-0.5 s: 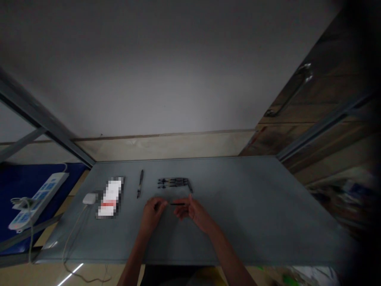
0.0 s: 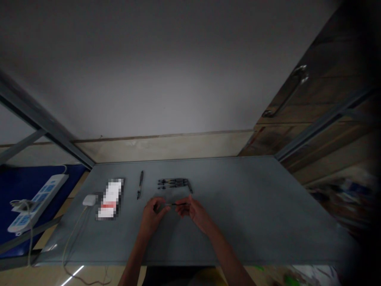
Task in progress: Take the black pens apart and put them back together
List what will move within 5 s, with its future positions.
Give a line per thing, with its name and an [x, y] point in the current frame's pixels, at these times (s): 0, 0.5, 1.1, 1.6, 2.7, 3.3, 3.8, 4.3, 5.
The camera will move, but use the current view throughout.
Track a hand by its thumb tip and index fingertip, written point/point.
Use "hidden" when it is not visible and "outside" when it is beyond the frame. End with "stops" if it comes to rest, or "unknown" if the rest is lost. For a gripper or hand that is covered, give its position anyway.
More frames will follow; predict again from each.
black pen barrel: [190, 188] [190, 188] [190, 188] hidden [185, 192] [180, 200] hidden hidden hidden
left hand: [167, 206]/[165, 203] [167, 206]/[168, 206] [169, 210]/[172, 208] [164, 203]/[167, 200] [163, 202]/[165, 200] [166, 205]/[167, 202] [169, 208]/[171, 204] stops
right hand: [190, 195]/[177, 204] [192, 196]/[183, 207] [173, 209]/[168, 200] unknown

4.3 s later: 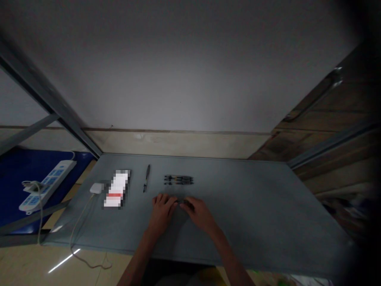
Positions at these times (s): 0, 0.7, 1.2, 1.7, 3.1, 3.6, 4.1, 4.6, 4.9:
black pen: [178, 202] [178, 202] [178, 201] [178, 201] [188, 205] [188, 206] [187, 207] [188, 207] [190, 206]
left hand: [175, 203]/[177, 200] [177, 206]/[179, 201] [172, 202]/[175, 198] [173, 199]/[178, 195] [171, 201]/[187, 207] [169, 199]/[187, 206] [181, 215]/[186, 206] [181, 214]/[188, 207] [181, 213]/[186, 204]
right hand: [181, 204]/[181, 202] [182, 201]/[182, 208] [184, 199]/[182, 208] [186, 203]/[183, 205] [206, 187]/[204, 199] [207, 186]/[204, 199] [207, 187]/[204, 198] [209, 188]/[205, 199] [213, 188]/[207, 199]

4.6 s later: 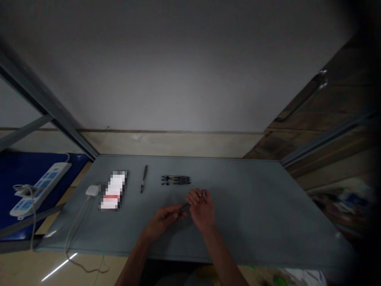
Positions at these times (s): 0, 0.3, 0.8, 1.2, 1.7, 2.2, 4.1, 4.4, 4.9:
black pen: [185, 207] [188, 205] [201, 198] [201, 200] [198, 200] [193, 203] [187, 203] stops
left hand: [179, 214]/[185, 206] [178, 212]/[184, 203] [170, 206]/[175, 195] [170, 206]/[175, 197] [171, 204]/[179, 201] [170, 202]/[181, 204] unknown
right hand: [205, 187]/[202, 198] [210, 186]/[203, 197] [213, 196]/[200, 203] [213, 199]/[199, 205] [217, 188]/[209, 201] [212, 189]/[207, 202] [205, 189]/[198, 203] [208, 189]/[203, 202] [208, 189]/[205, 200]

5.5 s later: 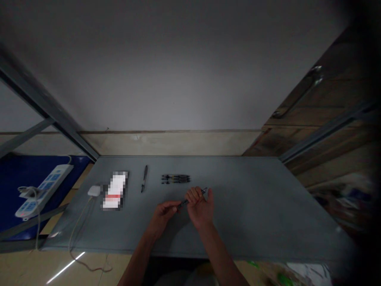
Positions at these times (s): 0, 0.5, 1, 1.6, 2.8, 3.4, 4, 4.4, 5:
black pen: [188, 200] [188, 199] [188, 199] [186, 200] hidden [203, 197] [192, 201] [187, 201] [173, 194]
left hand: [177, 208]/[180, 203] [176, 206]/[180, 202] [177, 207]/[180, 203] [175, 208]/[178, 203] [171, 201]/[174, 205] [170, 202]/[170, 211] [177, 207]/[182, 205] [179, 205]/[181, 207] [174, 197]/[176, 195]

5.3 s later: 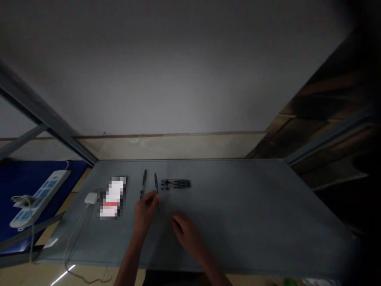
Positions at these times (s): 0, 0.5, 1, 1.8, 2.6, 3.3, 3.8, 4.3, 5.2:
black pen: [157, 190] [145, 182] [145, 181] [144, 182] [143, 185] stops
black pen: [176, 187] [176, 187] [176, 187] [176, 187] [176, 186] [181, 212] [180, 219] [179, 220] [175, 215]
left hand: [159, 196]/[158, 192] [148, 185]/[146, 185] [147, 186]/[145, 188] [145, 185]/[143, 184] [169, 192]/[170, 188] [172, 214]/[176, 213] [170, 217]/[173, 215] [166, 205]/[169, 209] [162, 206]/[165, 208]
right hand: [172, 221]/[169, 226] [172, 222]/[170, 226] [173, 222]/[170, 226] [172, 222]/[170, 227] [172, 222]/[171, 227] [196, 208]/[192, 209] [195, 222]/[195, 234] unknown

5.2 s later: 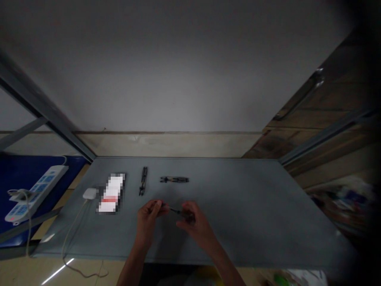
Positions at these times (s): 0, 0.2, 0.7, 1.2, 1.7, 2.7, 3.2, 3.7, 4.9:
black pen: [173, 211] [174, 209] [178, 211] [182, 214] [182, 217] [176, 215] [166, 209] [172, 213] [175, 211]
black pen barrel: hidden hidden hidden hidden hidden [199, 212] [205, 189] [197, 185] [197, 185]
left hand: [161, 201]/[164, 204] [161, 200]/[164, 203] [167, 206]/[169, 211] [180, 218]/[184, 219] [180, 219]/[179, 223] [170, 215]/[168, 224] [166, 210]/[164, 217] [175, 212]/[171, 223] [174, 210]/[173, 214]
right hand: [179, 218]/[181, 209] [182, 212]/[179, 214] [189, 213]/[188, 216] [184, 219]/[182, 209] [184, 219]/[182, 218] [195, 211]/[191, 209] [202, 187]/[202, 185] [200, 188]/[198, 185] [191, 208]/[184, 209]

